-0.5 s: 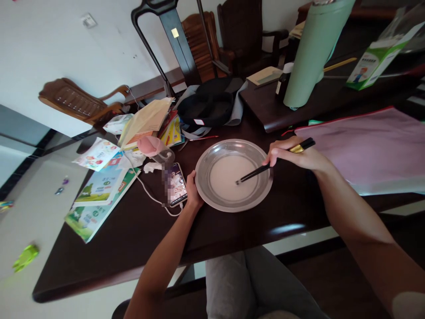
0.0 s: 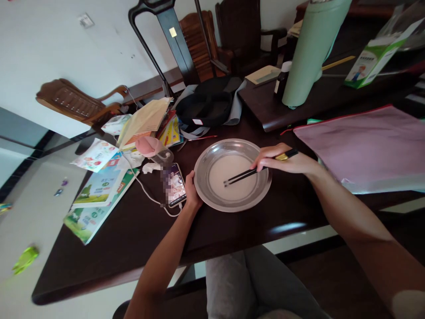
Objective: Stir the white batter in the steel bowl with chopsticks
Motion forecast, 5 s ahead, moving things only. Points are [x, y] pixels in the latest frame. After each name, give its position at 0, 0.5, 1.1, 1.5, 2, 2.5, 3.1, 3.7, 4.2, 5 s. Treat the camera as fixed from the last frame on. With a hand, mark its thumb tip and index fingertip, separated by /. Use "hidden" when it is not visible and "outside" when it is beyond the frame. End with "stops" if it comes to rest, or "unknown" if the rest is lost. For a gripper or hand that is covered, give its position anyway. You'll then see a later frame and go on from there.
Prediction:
black chopsticks with gold bands: [261, 167] [258, 165] [274, 161] [275, 159] [269, 166] [259, 167] [271, 159] [264, 169] [257, 168] [260, 166]
right hand: [260, 163]/[260, 173] [257, 162]/[256, 170] [265, 152]/[268, 167] [265, 151]/[269, 166] [262, 159]/[264, 172] [258, 164]/[257, 173] [262, 152]/[264, 164] [259, 164]/[260, 174] [257, 166]/[256, 173] [258, 164]/[258, 171]

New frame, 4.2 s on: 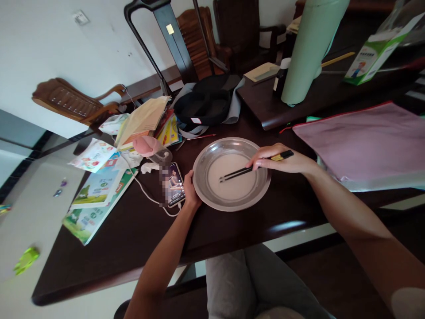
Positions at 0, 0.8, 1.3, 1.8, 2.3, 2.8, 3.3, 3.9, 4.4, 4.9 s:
black chopsticks with gold bands: [256, 167] [259, 165] [265, 159] [271, 158] [272, 163] [263, 168] [256, 167] [267, 158] [271, 160] [266, 165]
right hand: [256, 164]/[256, 172] [258, 163]/[257, 170] [260, 156]/[260, 164] [262, 152]/[264, 164] [262, 155]/[266, 169] [258, 162]/[259, 173] [255, 165]/[254, 172] [259, 154]/[260, 164] [262, 153]/[264, 166] [260, 159]/[261, 170]

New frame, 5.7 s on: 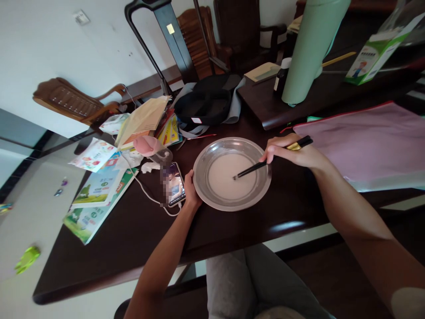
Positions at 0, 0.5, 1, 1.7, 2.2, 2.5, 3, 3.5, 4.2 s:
black chopsticks with gold bands: [273, 159] [268, 164] [258, 168] [273, 159] [268, 164] [270, 157] [272, 161] [268, 164] [268, 157]
right hand: [263, 151]/[266, 165] [261, 156]/[262, 169] [257, 164]/[256, 173] [263, 152]/[265, 165] [260, 158]/[263, 170] [261, 151]/[264, 163] [262, 152]/[266, 167] [261, 158]/[263, 170] [261, 153]/[262, 164]

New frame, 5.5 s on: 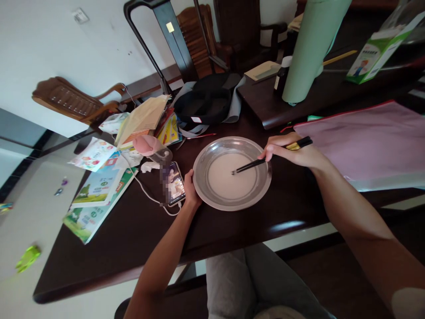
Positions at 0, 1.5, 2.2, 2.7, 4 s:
black chopsticks with gold bands: [272, 157] [258, 167] [275, 158] [267, 164] [259, 169]
right hand: [262, 150]/[264, 163] [255, 165]/[255, 173] [264, 149]/[267, 164] [261, 156]/[262, 170] [256, 165]/[257, 174]

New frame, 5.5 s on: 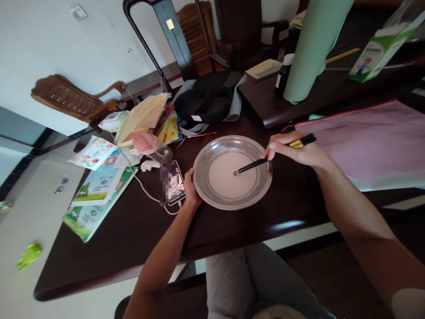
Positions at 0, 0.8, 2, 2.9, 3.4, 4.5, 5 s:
black chopsticks with gold bands: [275, 156] [270, 154] [257, 163] [263, 158] [264, 156] [270, 163] [263, 164]
right hand: [264, 149]/[267, 162] [262, 149]/[264, 161] [256, 163]/[255, 168] [259, 155]/[259, 164] [260, 153]/[259, 162] [262, 156]/[265, 168] [260, 162]/[259, 169]

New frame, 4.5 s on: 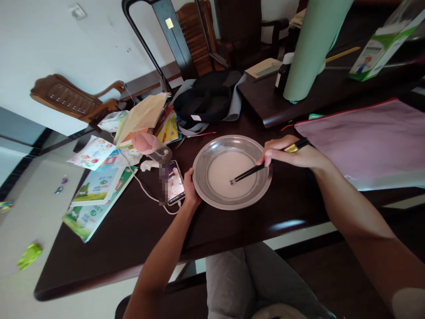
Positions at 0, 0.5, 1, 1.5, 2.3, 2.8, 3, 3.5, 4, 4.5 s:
black chopsticks with gold bands: [270, 162] [262, 164] [258, 164] [258, 162] [261, 166] [256, 163] [275, 153] [275, 158] [266, 163] [258, 167]
right hand: [261, 155]/[264, 168] [259, 162]/[259, 168] [257, 163]/[255, 169] [256, 160]/[254, 167] [258, 162]/[258, 170] [255, 162]/[254, 168] [264, 147]/[267, 159] [264, 150]/[267, 163] [260, 157]/[263, 169] [257, 165]/[255, 172]

